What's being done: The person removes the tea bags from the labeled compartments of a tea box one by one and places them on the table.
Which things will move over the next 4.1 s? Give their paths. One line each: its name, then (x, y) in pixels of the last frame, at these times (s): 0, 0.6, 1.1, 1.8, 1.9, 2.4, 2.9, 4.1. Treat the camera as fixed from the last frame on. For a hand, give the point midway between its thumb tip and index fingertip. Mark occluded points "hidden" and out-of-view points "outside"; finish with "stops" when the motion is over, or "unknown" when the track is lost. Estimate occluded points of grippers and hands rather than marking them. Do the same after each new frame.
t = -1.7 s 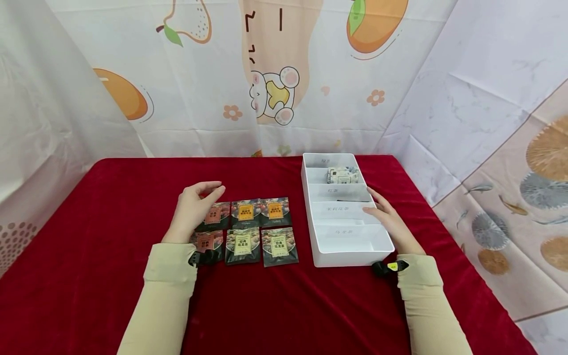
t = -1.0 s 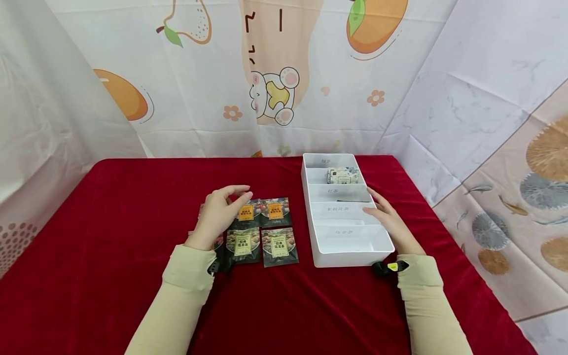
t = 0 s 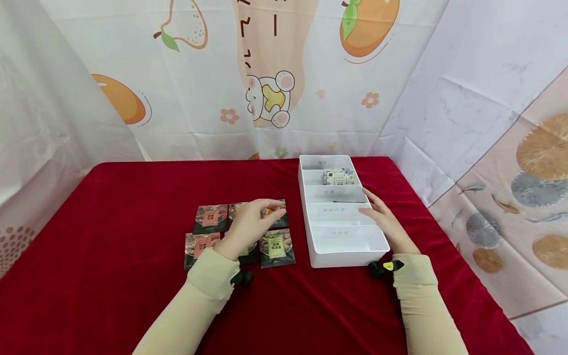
pink-label tea bag: (338, 201) (338, 201) (338, 201) (344, 201) (344, 202) (345, 201) (345, 201) (335, 185)
left hand: (282, 209) (310, 203) (326, 201) (337, 204) (337, 204) (335, 205) (334, 205) (323, 176)

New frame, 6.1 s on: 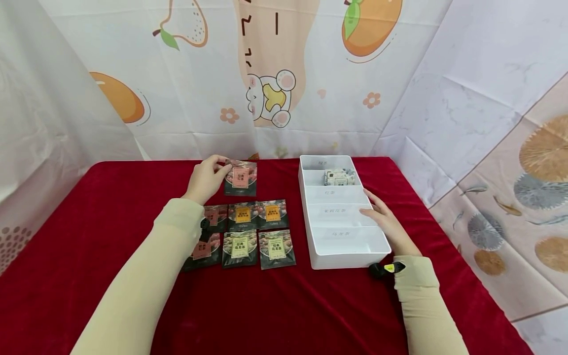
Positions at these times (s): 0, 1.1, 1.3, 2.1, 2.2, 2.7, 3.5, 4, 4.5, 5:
pink-label tea bag: (240, 178) (213, 193) stops
left hand: (226, 163) (194, 183) (196, 187) (199, 183) (201, 182) (218, 173) (259, 157) (288, 160) (307, 164) (326, 171)

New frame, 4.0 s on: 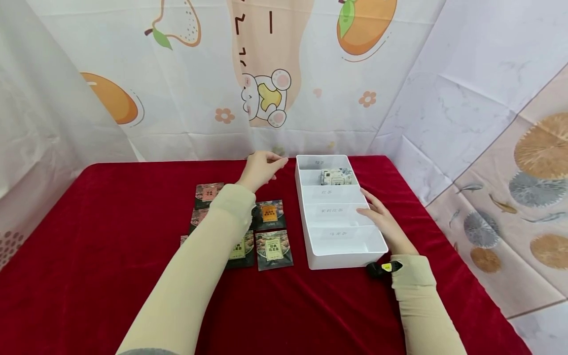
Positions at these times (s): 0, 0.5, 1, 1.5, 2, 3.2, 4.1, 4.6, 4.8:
left hand: (284, 160) (304, 164) (322, 171) (330, 171) (327, 171) (326, 177) (325, 172) (320, 169) (320, 168)

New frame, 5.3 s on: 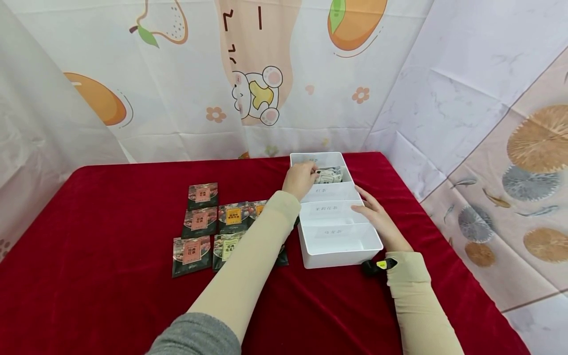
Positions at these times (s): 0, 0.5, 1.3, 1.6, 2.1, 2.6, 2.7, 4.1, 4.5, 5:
white and dark green tea bag: (328, 176) (328, 175) (321, 166) (316, 159) (297, 155) (274, 157) (268, 158) (231, 186) (230, 192) (231, 194)
left hand: (318, 172) (317, 169) (309, 154) (302, 146) (283, 141) (258, 144) (251, 145) (214, 176) (213, 181) (214, 188)

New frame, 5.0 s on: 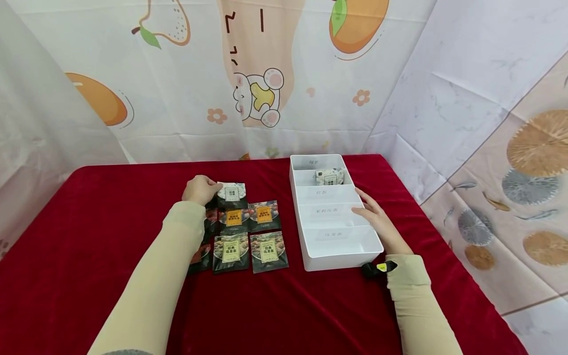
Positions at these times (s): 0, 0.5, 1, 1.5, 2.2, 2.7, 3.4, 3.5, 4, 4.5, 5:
left hand: (214, 189) (215, 191) (213, 191) (225, 182) (254, 169) (272, 164) (297, 170) (299, 172) (310, 174) (316, 172) (316, 174)

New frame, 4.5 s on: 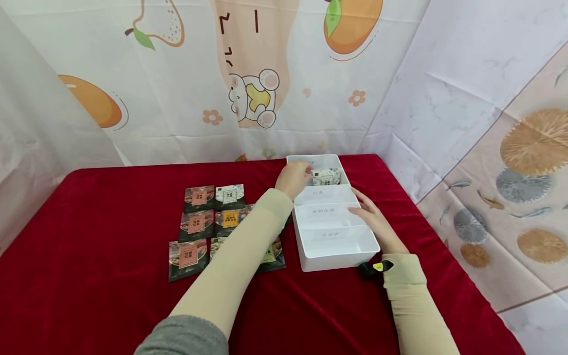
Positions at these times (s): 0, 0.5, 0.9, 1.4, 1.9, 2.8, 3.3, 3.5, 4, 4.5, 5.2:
white and dark green tea bag: (326, 177) (325, 177) (325, 177) (326, 178) (328, 178) (321, 172) (318, 164) (314, 159) (294, 158) (274, 161) (260, 180)
left hand: (312, 172) (312, 175) (314, 176) (314, 180) (317, 180) (311, 169) (305, 160) (300, 155) (280, 147) (258, 151) (244, 171)

